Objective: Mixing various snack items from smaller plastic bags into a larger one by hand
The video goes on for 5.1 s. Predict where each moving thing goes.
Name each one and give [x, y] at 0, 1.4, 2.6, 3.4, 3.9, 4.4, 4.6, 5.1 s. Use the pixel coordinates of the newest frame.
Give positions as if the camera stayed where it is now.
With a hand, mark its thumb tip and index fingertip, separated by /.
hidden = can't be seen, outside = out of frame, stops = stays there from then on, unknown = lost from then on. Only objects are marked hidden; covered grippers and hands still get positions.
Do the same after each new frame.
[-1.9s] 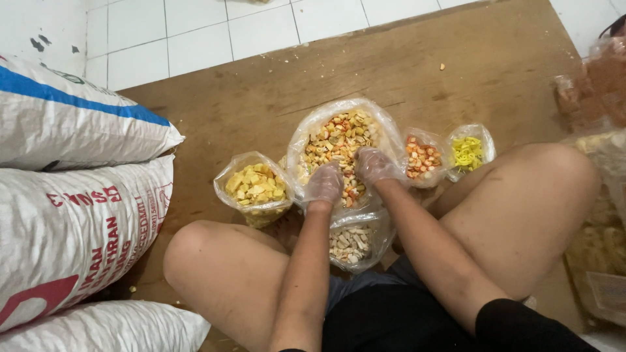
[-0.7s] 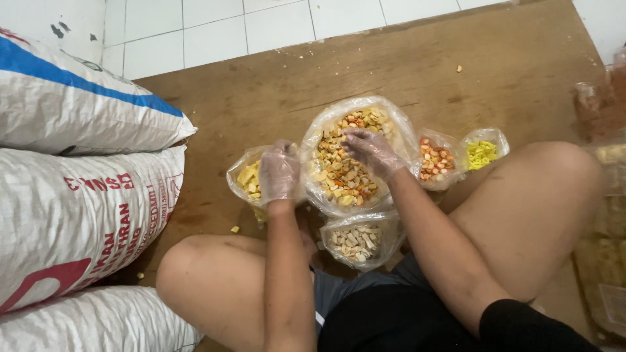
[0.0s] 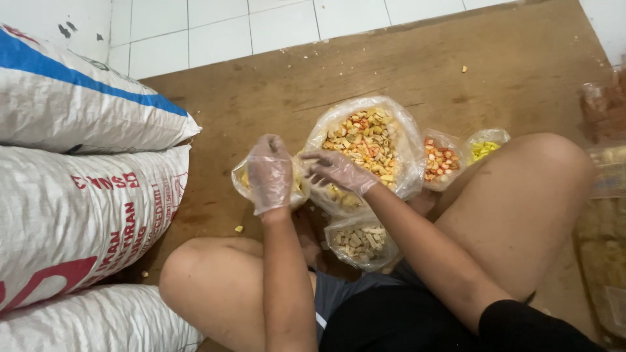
left hand: [276, 139]/[279, 142] [352, 164]/[349, 162] [302, 154]/[297, 151] [347, 175]/[347, 172] [348, 178]/[345, 175] [349, 164]/[350, 168] [342, 157]/[342, 154] [342, 149]/[338, 141]
right hand: [312, 170]/[301, 156] [359, 156]/[359, 151] [360, 170]/[364, 166] [370, 170]/[370, 166] [375, 171]/[376, 171] [385, 172]/[388, 166] [370, 173]/[374, 168] [366, 147]/[369, 146]

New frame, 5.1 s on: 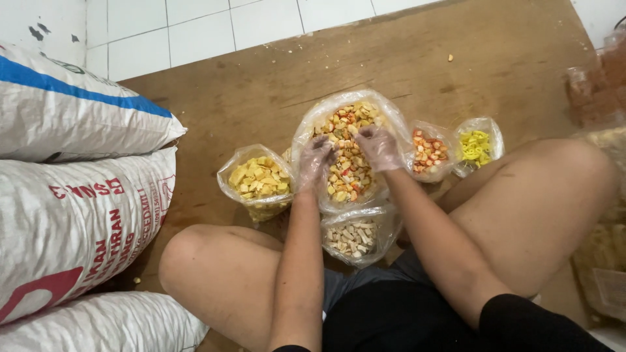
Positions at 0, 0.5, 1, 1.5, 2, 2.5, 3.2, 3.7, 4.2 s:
pale yellow snack piece: hidden hidden [345, 133] [336, 138] [270, 144] hidden hidden hidden hidden
left hand: [330, 146]/[325, 137] [329, 142]/[326, 133] [336, 154]/[334, 146] [328, 136]/[331, 136] [272, 142]/[272, 151] [257, 155]/[257, 166] [340, 159]/[344, 149] [346, 159]/[342, 166] [334, 141]/[334, 135]
right hand: [354, 142]/[357, 140] [351, 133]/[351, 135] [351, 135]/[352, 139] [342, 144]/[343, 143] [355, 131]/[356, 130] [351, 171]/[355, 165] [362, 162]/[360, 158] [366, 162]/[362, 158] [362, 143]/[357, 132]

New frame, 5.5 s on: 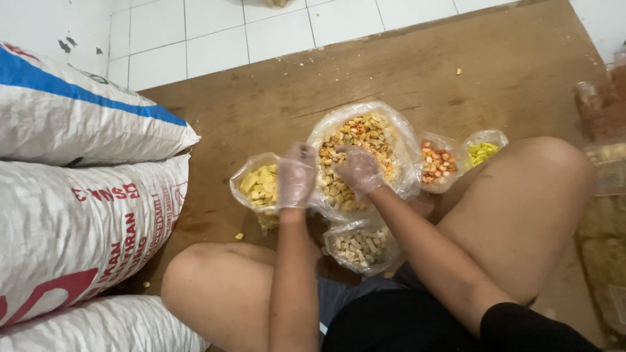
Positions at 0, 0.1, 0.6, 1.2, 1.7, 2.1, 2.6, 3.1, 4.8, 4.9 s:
left hand: [314, 152]/[315, 154] [337, 169]/[335, 167] [354, 181]/[344, 174] [348, 165]/[346, 166] [343, 164]/[341, 158] [341, 164]/[339, 155] [338, 164]/[337, 155] [336, 156]/[331, 150] [338, 153]/[350, 180] [339, 154]/[349, 176]
right hand: [330, 173]/[334, 158] [348, 179]/[354, 157] [370, 173]/[373, 175] [361, 170]/[364, 167] [362, 172]/[358, 164] [362, 150]/[365, 143] [361, 155]/[364, 145] [367, 140]/[366, 136] [379, 172]/[373, 163] [376, 170]/[376, 170]

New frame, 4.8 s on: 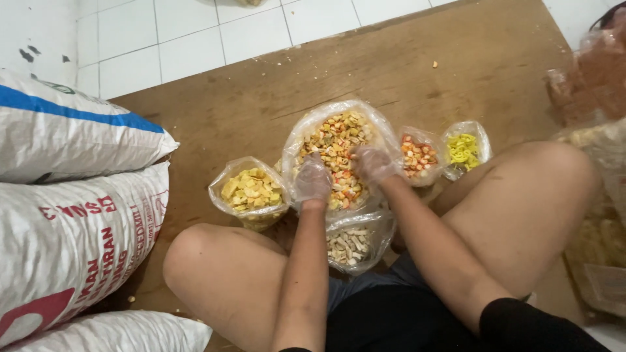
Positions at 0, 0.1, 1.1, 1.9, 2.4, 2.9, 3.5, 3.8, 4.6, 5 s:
left hand: [315, 151]/[328, 178] [316, 152]/[327, 174] [320, 150]/[316, 141] [243, 170]/[241, 176] [270, 184]/[266, 188] [299, 167]/[299, 167] [335, 172]/[336, 167] [333, 159]/[332, 154] [312, 145]/[307, 142] [285, 160]/[283, 159]
right hand: [358, 168]/[352, 159] [355, 165]/[355, 166] [345, 155]/[346, 151] [271, 193]/[257, 174] [275, 203]/[278, 195] [332, 181]/[335, 162] [350, 169]/[347, 164] [343, 152]/[345, 146] [332, 137]/[331, 133] [340, 229]/[336, 228]

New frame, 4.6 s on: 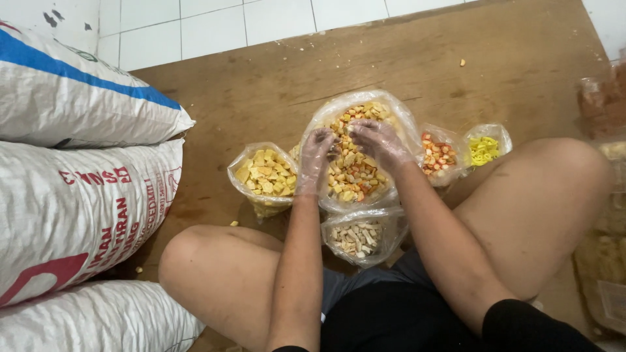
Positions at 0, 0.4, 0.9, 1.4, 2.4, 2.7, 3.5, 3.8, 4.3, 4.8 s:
left hand: [332, 135]/[328, 131] [304, 148]/[302, 146] [307, 139]/[308, 140] [324, 132]/[318, 128] [316, 165]/[315, 166] [329, 174]/[327, 179] [372, 222]/[365, 214] [357, 185]/[351, 187] [350, 160]/[349, 158] [344, 166]/[343, 164]
right hand: [355, 128]/[354, 124] [355, 222]/[350, 221] [340, 171]/[344, 177] [340, 135]/[329, 142] [349, 169]/[350, 167] [347, 170]/[345, 170] [364, 154]/[364, 148] [366, 170]/[366, 161] [374, 150]/[373, 142] [369, 132]/[368, 128]

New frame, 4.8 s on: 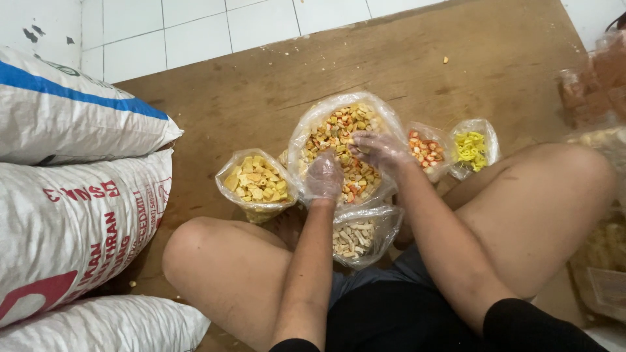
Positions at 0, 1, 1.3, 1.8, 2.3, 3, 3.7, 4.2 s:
handful of yellow snack pieces: [359, 149] [284, 166] hidden hidden hidden hidden hidden hidden
left hand: [334, 170]/[332, 167] [245, 159]/[246, 164] [250, 154]/[251, 159] [327, 154]/[326, 159] [329, 161]/[328, 157] [334, 160]/[334, 159] [329, 148]/[324, 139] [316, 138]/[320, 139]
right hand: [354, 136]/[353, 132] [281, 160]/[278, 154] [280, 155]/[275, 137] [335, 158]/[339, 156] [350, 165]/[352, 161] [348, 143]/[348, 134] [356, 137]/[350, 126] [355, 134]/[348, 123]

